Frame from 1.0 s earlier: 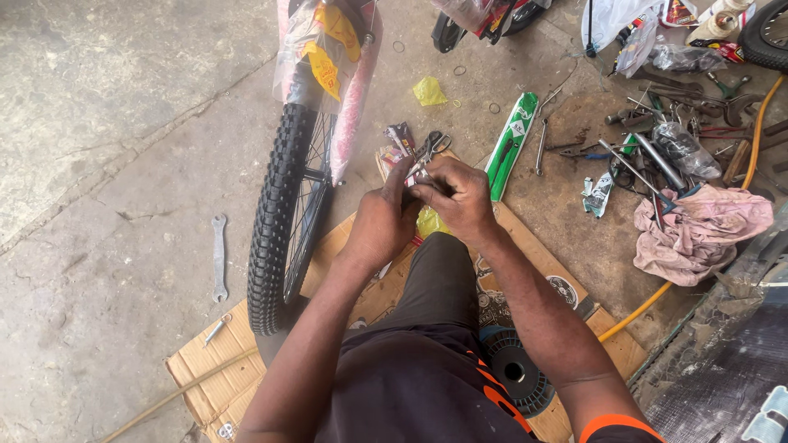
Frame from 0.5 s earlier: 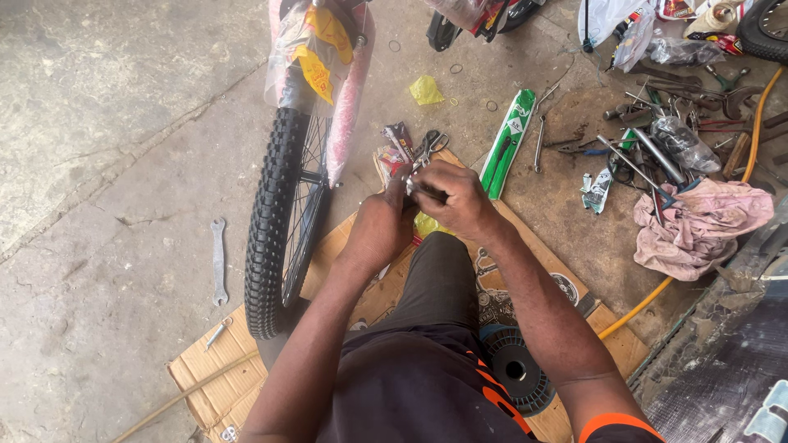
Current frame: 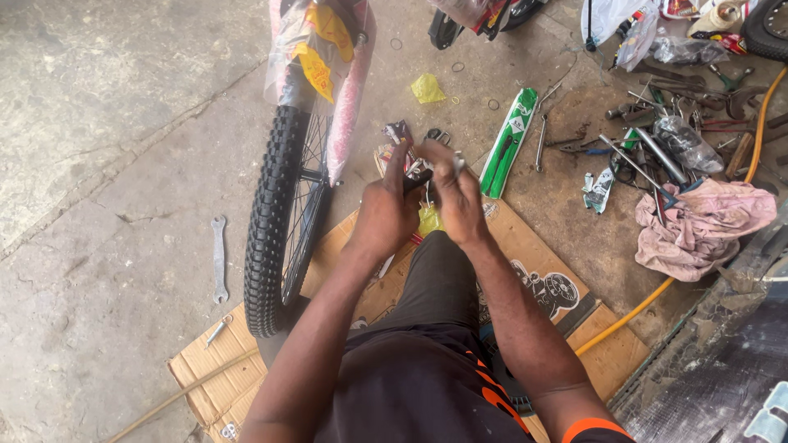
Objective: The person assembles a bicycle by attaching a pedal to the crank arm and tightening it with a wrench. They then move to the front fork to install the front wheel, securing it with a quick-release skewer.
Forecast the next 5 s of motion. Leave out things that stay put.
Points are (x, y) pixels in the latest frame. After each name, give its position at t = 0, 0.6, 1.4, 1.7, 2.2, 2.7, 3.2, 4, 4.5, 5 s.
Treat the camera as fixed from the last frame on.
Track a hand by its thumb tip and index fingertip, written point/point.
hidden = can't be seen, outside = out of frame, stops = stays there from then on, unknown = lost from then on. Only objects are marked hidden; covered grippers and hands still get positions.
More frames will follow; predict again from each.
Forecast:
pink bicycle in plastic wrap: (308, 117) (308, 117) (308, 117) (308, 117) (311, 159) (318, 59) (315, 29) outside outside outside
small silver wrench: (457, 164) (442, 177) (463, 178) (472, 206) (479, 203) hidden hidden hidden hidden hidden
metal pliers: hidden hidden hidden (440, 177) (440, 177) (440, 177) (440, 177) (450, 256) (457, 295) outside
small black bicycle part: (416, 180) (405, 179) (400, 204) (400, 204) (400, 204) (400, 204) hidden hidden hidden hidden
left hand: (415, 193)/(400, 140) (407, 182)/(393, 138) (419, 201)/(408, 155) (311, 176)/(285, 146) (303, 179)/(254, 127) (301, 179)/(264, 136) (314, 203)/(266, 146) (309, 198)/(273, 144) (278, 216)/(243, 167) unknown
right hand: (448, 170)/(427, 152) (430, 188)/(422, 160) (445, 174)/(448, 188) (465, 192)/(457, 182) (463, 187)/(457, 191) (412, 189)/(416, 184) (399, 178)/(410, 173) (449, 252)/(441, 260) (462, 322)/(447, 333) unknown

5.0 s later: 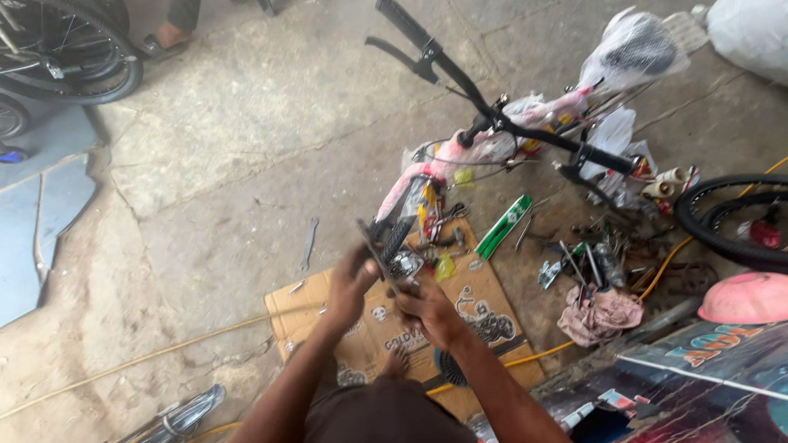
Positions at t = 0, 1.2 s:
metal pliers: (384, 268) (290, 121)
left hand: (374, 266)/(370, 247) (250, 96)/(261, 94)
right hand: (399, 298)/(392, 297) (273, 119)/(276, 124)

